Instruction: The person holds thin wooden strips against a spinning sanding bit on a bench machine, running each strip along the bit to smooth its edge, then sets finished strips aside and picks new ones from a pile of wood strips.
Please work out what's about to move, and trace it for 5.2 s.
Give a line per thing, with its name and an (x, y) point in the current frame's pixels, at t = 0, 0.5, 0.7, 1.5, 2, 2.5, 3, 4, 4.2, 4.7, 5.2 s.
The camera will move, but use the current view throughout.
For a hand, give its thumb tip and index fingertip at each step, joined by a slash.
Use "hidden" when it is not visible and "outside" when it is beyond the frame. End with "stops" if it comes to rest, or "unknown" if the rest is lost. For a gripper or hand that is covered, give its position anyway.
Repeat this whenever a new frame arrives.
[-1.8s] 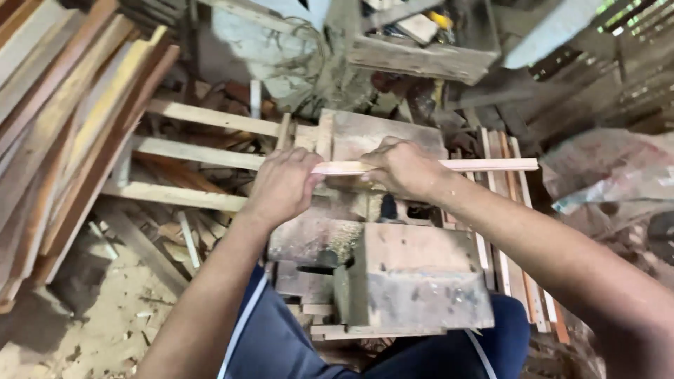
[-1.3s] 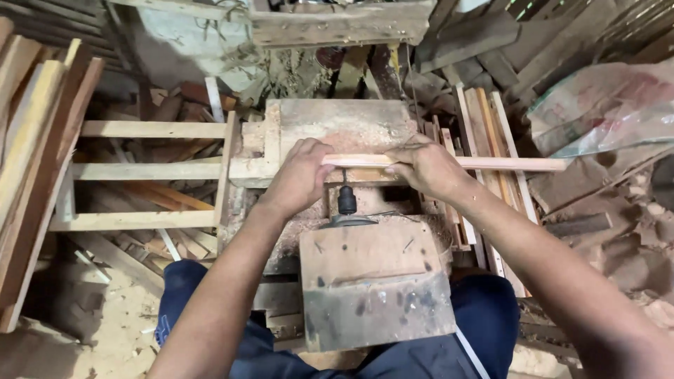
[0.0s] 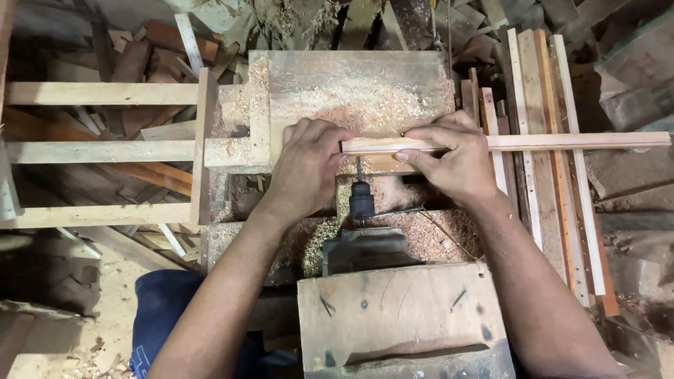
pale pinkish wooden strip: (505, 142) (504, 147) (495, 141) (486, 147) (472, 146) (460, 144) (454, 146) (440, 148) (430, 138) (424, 145) (413, 141)
left hand: (342, 157)/(349, 142) (340, 160)/(352, 150) (346, 157)/(352, 141) (336, 157)/(336, 141) (316, 164)/(320, 150) (336, 153)/(332, 139) (328, 158)/(324, 150) (334, 160)/(329, 148) (335, 151)/(324, 145) (333, 158)/(324, 144) (322, 155)/(325, 141)
right hand: (398, 156)/(406, 138) (401, 159)/(406, 143) (389, 153)/(396, 136) (383, 154)/(390, 129) (396, 157)/(404, 141) (383, 155)/(390, 138) (378, 158)/(383, 142) (388, 158)/(395, 140) (398, 152)/(405, 128) (389, 156)/(395, 141) (395, 150)/(400, 135)

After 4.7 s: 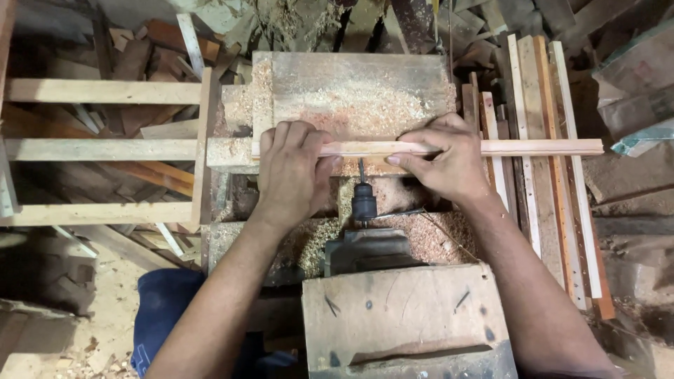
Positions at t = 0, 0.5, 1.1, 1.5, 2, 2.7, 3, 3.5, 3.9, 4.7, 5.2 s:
pale pinkish wooden strip: (427, 148) (416, 144) (410, 153) (393, 149) (392, 154) (375, 148) (367, 144) (356, 149) (347, 142) (336, 152) (320, 149)
right hand: (391, 159)/(398, 144) (398, 153)/(403, 138) (388, 162)/(395, 144) (390, 158)/(397, 141) (389, 164)/(396, 147) (390, 160)/(396, 145) (400, 156)/(407, 135) (387, 160)/(394, 142) (398, 154)/(406, 132) (388, 160)/(398, 141) (386, 159)/(395, 141)

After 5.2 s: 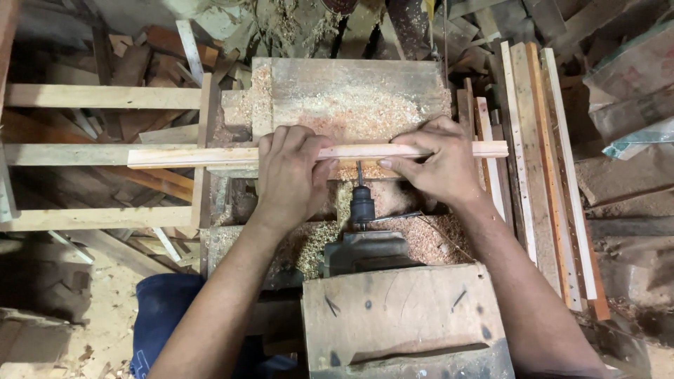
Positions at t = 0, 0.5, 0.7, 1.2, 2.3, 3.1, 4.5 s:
pale pinkish wooden strip: (318, 154) (311, 151) (301, 152) (296, 156) (273, 153) (255, 158) (219, 155)

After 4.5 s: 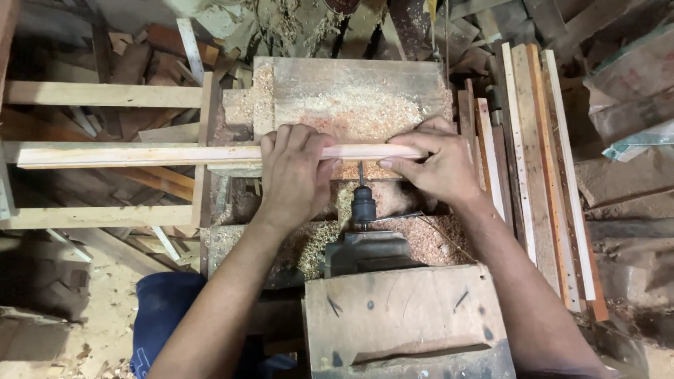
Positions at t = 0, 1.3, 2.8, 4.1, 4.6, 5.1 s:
pale pinkish wooden strip: (221, 155) (207, 156) (173, 154) (240, 143) (469, 151) (660, 168)
left hand: (335, 162)/(331, 150) (338, 169)/(332, 155) (339, 163)/(337, 147) (301, 155)/(307, 140) (442, 164)/(445, 150) (539, 237)/(531, 214)
right hand: (384, 164)/(389, 146) (385, 168)/(388, 150) (376, 162)/(373, 144) (386, 165)/(383, 120) (526, 239)/(538, 208) (571, 248)/(574, 234)

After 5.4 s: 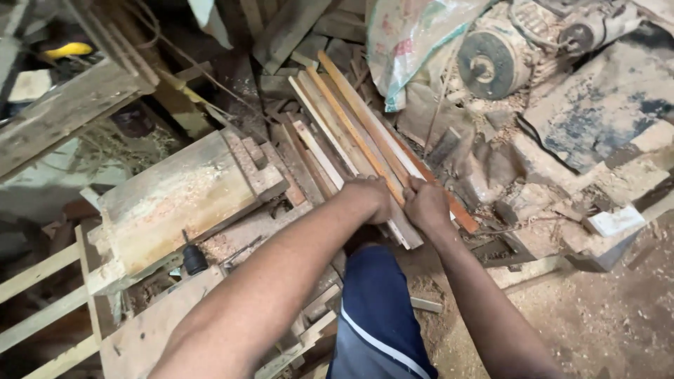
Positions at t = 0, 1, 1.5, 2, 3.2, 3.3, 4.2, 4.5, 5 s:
pale pinkish wooden strip: (365, 126) hidden hidden hidden (302, 154) stops
orange-tan wooden strip: hidden outside outside outside (77, 282) (107, 259) (215, 182) (235, 175) (235, 172)
left hand: (390, 207)/(381, 183) outside outside outside (46, 344)/(20, 336) (57, 318)/(40, 307) (143, 242)/(139, 224) (163, 240)/(161, 222) (156, 240)/(157, 224)
right hand: (406, 189)/(407, 179) (62, 299)/(49, 279) outside outside (101, 282)/(103, 253) (131, 259)/(125, 238) (237, 186)/(226, 170) (223, 203)/(208, 185) (212, 208)/(196, 197)

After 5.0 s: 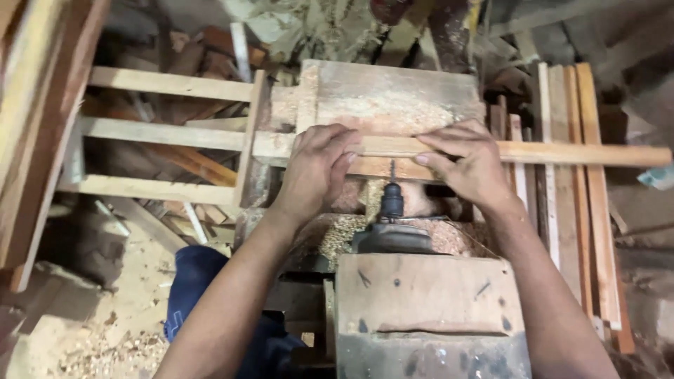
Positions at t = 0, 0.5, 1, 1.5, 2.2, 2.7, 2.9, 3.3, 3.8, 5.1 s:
orange-tan wooden strip: (500, 152) (470, 143) (405, 135) (401, 136) (449, 139) (521, 159) (527, 161) (541, 160) (537, 160) (515, 153)
left hand: (351, 156)/(358, 138) (258, 195)/(253, 198) (265, 193)/(261, 194) (259, 210)/(256, 212) (318, 137)/(320, 132) (367, 157)/(375, 146) (370, 154)/(377, 140) (381, 155)/(387, 142) (374, 143)/(381, 135) (367, 142)/(375, 130)
right hand: (417, 160)/(416, 139) (385, 148)/(379, 129) (326, 151)/(319, 131) (320, 152)/(313, 131) (374, 163)/(371, 138) (434, 169)/(436, 143) (423, 167)/(434, 143) (429, 165)/(444, 143) (437, 145)/(440, 140) (427, 149)/(429, 133)

